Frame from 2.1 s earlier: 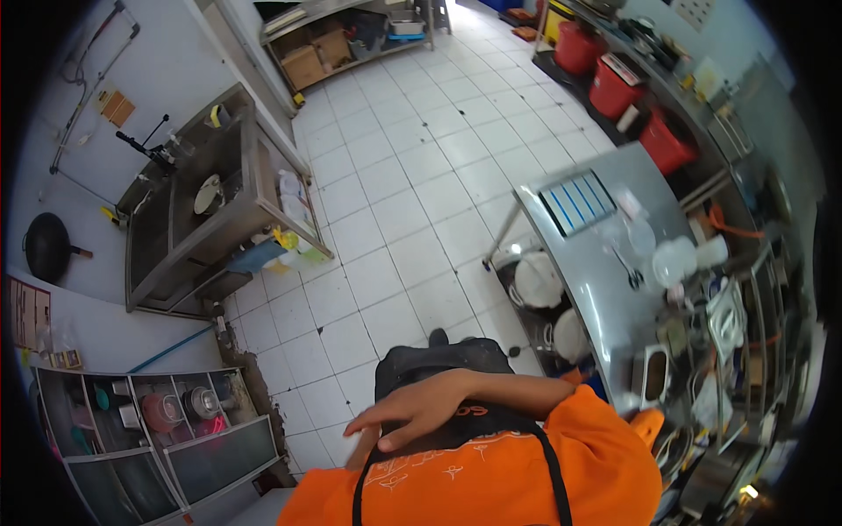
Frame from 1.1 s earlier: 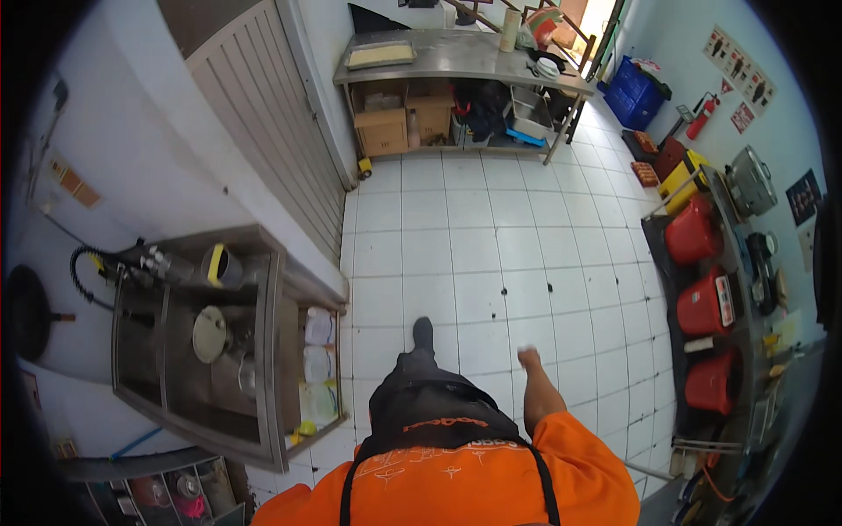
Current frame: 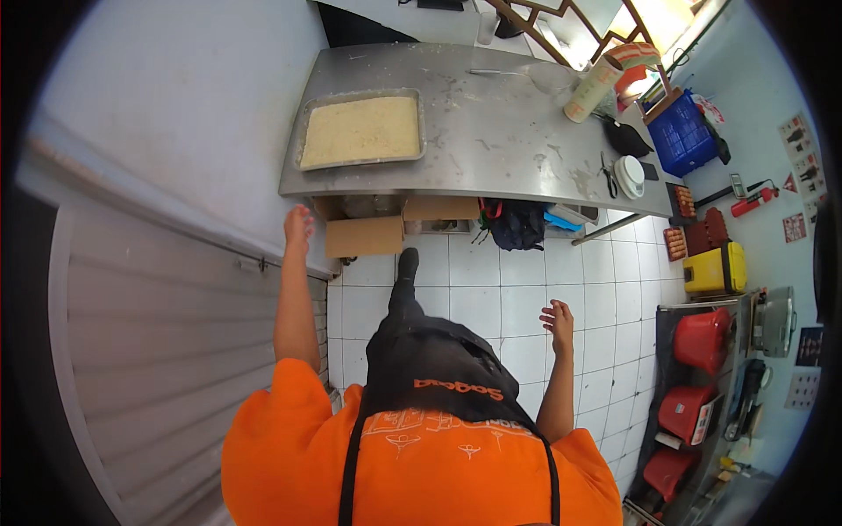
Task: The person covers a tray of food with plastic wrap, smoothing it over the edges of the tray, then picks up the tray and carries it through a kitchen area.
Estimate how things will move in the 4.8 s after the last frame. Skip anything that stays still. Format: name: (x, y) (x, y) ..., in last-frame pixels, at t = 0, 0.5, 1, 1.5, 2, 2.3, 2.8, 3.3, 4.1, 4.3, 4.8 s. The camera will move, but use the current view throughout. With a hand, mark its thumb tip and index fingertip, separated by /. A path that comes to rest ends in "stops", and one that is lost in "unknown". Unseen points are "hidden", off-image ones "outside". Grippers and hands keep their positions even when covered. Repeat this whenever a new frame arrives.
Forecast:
metal tray of breadcrumbs: (362, 130) (392, 135) (420, 149) (444, 144) stops
small clump of breadcrumbs: hidden hidden hidden hidden (450, 145) (449, 144) (458, 116) (475, 85) (474, 92) (474, 85) (495, 79)
left hand: (299, 206)/(304, 207) (326, 165)/(325, 167) (346, 187)/(352, 188) (370, 185)/(372, 191) (362, 241)/(367, 247) (363, 239)/(367, 243) (369, 286)/(376, 293) (371, 258)/(377, 265) unknown
right hand: (556, 303)/(551, 301) (516, 294)/(513, 301) (492, 177)/(489, 186) (457, 146)/(446, 136) (466, 148)/(457, 137) (460, 150)/(453, 140) (470, 118)/(465, 124) (487, 87)/(479, 91) (481, 92)/(471, 90) (480, 86)/(472, 82) (499, 78)/(477, 71)

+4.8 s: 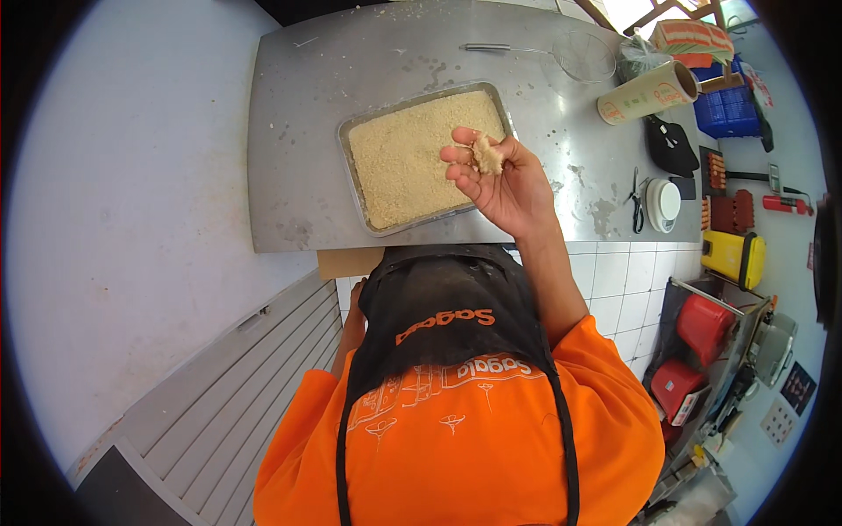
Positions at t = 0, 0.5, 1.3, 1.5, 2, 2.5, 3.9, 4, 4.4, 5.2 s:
small clump of breadcrumbs: (487, 154) (491, 145) (539, 318) hidden hidden hidden hidden hidden hidden hidden
right hand: (495, 147)/(455, 135) (501, 139)/(457, 122) (550, 316)/(546, 310) (536, 348)/(533, 350) unknown

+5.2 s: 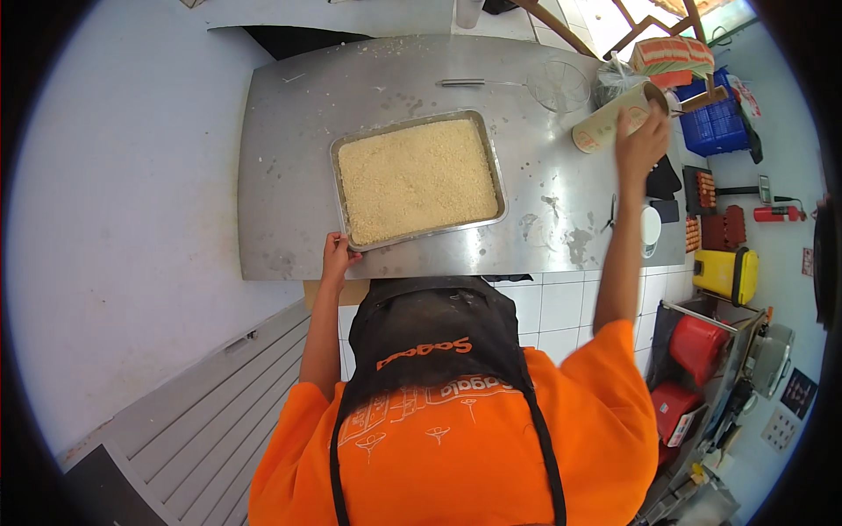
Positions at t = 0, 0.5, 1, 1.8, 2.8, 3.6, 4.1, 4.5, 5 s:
metal tray of breadcrumbs: (417, 179) (439, 180) (460, 166) stops
roll of plastic wrap: (618, 118) (626, 171) (497, 273) (446, 264) (453, 260) stops
left hand: (344, 234)/(347, 237) (424, 268)/(423, 274) (414, 237)/(435, 244) (378, 267)/(382, 245) (376, 262)/(379, 244) (393, 258)/(390, 244) stops
right hand: (627, 110)/(650, 103) (683, 163)/(681, 168) (571, 276)/(559, 278) (488, 252)/(494, 243) (396, 252)/(398, 246) (397, 247)/(405, 237) stops

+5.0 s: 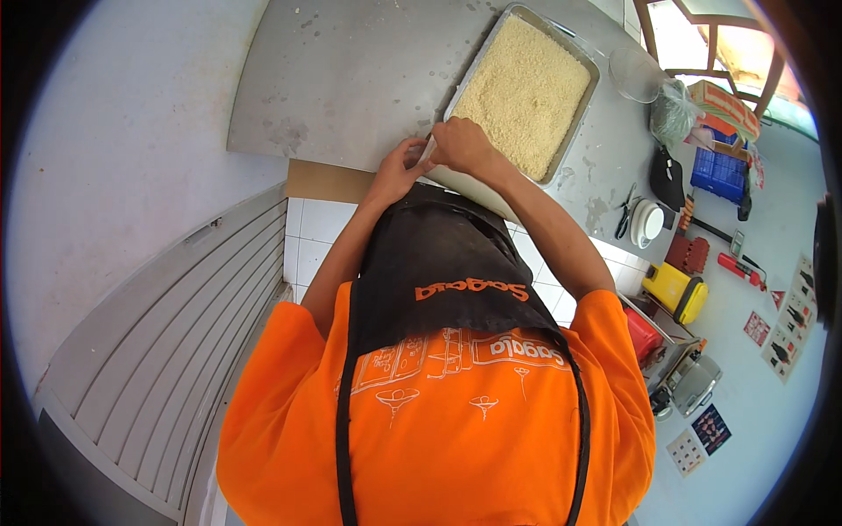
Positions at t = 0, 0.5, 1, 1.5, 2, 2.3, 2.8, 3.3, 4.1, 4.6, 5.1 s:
left hand: (433, 162)/(426, 143) (435, 160)/(424, 139) (427, 162)/(417, 136) (433, 155)/(428, 124) (448, 141)/(444, 137) (455, 129)/(450, 129) (448, 117)/(445, 118) (450, 117)/(445, 118) (446, 120)/(446, 122) (447, 114)/(444, 119) (453, 115)/(450, 118)
right hand: (438, 156)/(446, 144) (443, 147)/(448, 143) (429, 153)/(432, 146) (447, 138)/(451, 142) (457, 153)/(470, 153) (455, 150)/(463, 157) (455, 164)/(449, 153) (457, 177)/(458, 172) (475, 189)/(476, 184) (486, 197)/(493, 191) (492, 193)/(494, 190)

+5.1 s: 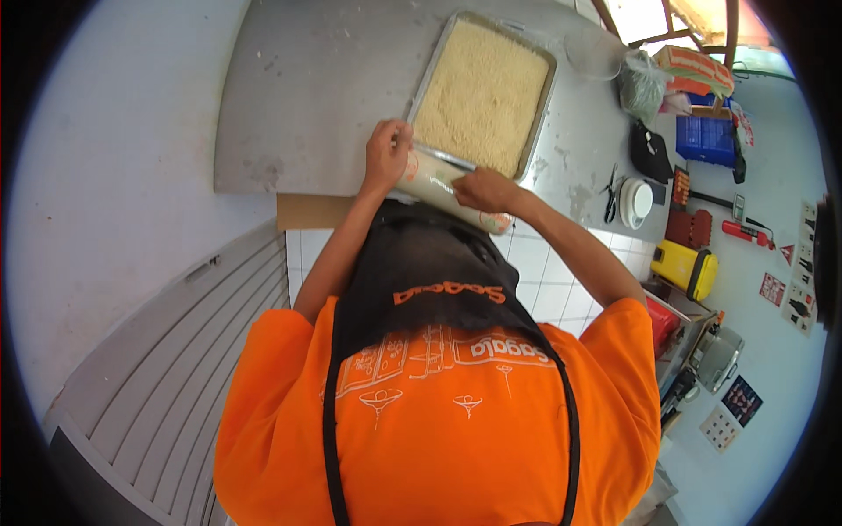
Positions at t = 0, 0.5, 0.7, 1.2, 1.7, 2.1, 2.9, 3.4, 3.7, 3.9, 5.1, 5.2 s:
right hand: (464, 197)/(466, 194) (474, 200)/(478, 201) (472, 198)/(473, 198) (479, 205)/(482, 202) (489, 208)/(485, 210) (493, 211)/(498, 212) (502, 220)/(518, 213) (498, 209)/(507, 207) (491, 197)/(497, 193) (498, 197)/(499, 195) (514, 202)/(516, 201) (512, 202)/(517, 200)

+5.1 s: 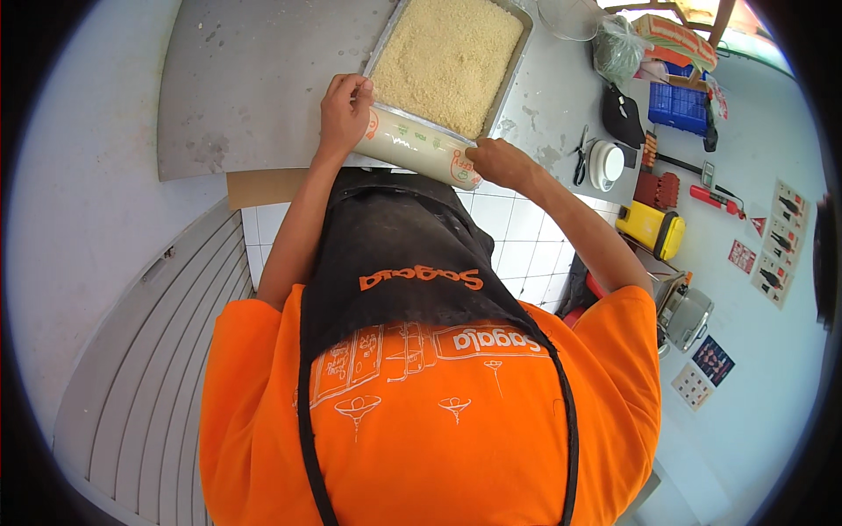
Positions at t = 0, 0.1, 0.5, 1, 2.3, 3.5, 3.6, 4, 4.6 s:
roll of plastic wrap: (417, 149) (417, 147) (418, 148) (416, 148) (594, 157) (463, 160) (464, 154) (756, 168) (458, 143)
right hand: (480, 164)/(482, 162) (478, 163)/(483, 162) (481, 168)/(479, 167) (488, 156)/(492, 157) (658, 250)/(652, 253) (719, 70)/(702, 74) (701, 51)/(687, 54) (744, 234)/(736, 239) (730, 34)/(717, 24)

